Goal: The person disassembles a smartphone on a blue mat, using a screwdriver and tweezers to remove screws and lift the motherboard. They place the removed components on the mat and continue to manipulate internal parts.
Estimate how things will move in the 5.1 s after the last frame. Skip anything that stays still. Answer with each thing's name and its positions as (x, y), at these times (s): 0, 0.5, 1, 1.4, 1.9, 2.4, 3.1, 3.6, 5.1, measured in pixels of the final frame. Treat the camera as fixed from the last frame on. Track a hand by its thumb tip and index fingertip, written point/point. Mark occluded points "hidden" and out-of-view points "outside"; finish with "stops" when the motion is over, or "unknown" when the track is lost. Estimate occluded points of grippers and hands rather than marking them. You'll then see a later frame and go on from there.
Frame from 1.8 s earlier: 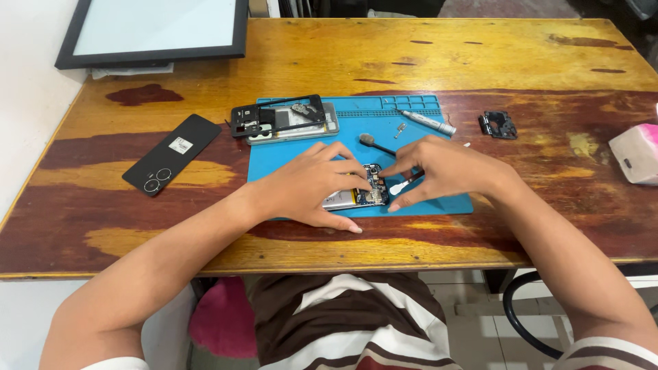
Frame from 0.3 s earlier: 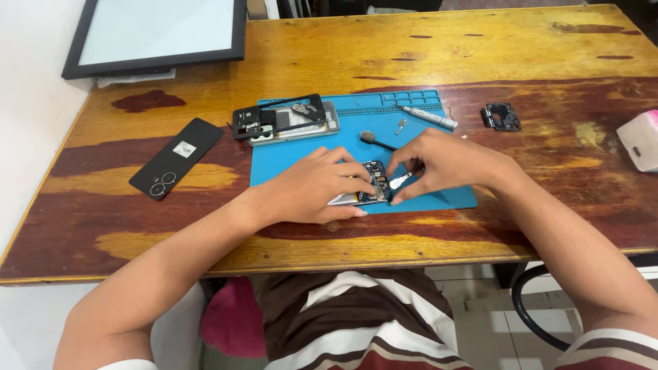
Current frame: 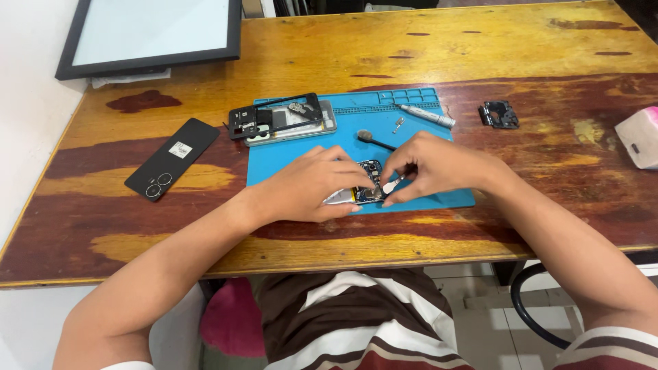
metal pry tool with flat shiny blade: (397, 182) (394, 184) (392, 190) (392, 193) (388, 200) (393, 191) stops
left hand: (354, 214)/(370, 191) (353, 213)/(361, 201) stops
right hand: (389, 206)/(383, 186) (394, 199)/(383, 191) (393, 202)/(377, 194) (390, 210)/(371, 201) (391, 216)/(375, 200) (395, 207)/(380, 195) (397, 202)/(384, 195) stops

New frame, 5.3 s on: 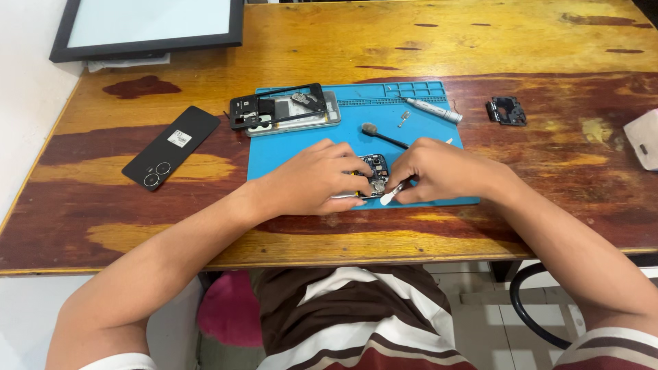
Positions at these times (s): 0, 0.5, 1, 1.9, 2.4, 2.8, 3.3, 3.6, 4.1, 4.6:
right hand: (399, 199)/(388, 192) (396, 196)/(391, 187) (399, 194)/(389, 187) (398, 194)/(388, 186) (398, 194)/(388, 187) (396, 203)/(376, 195) (395, 204)/(383, 200) (395, 210)/(386, 197) (395, 213)/(385, 198) (399, 199)/(392, 186)

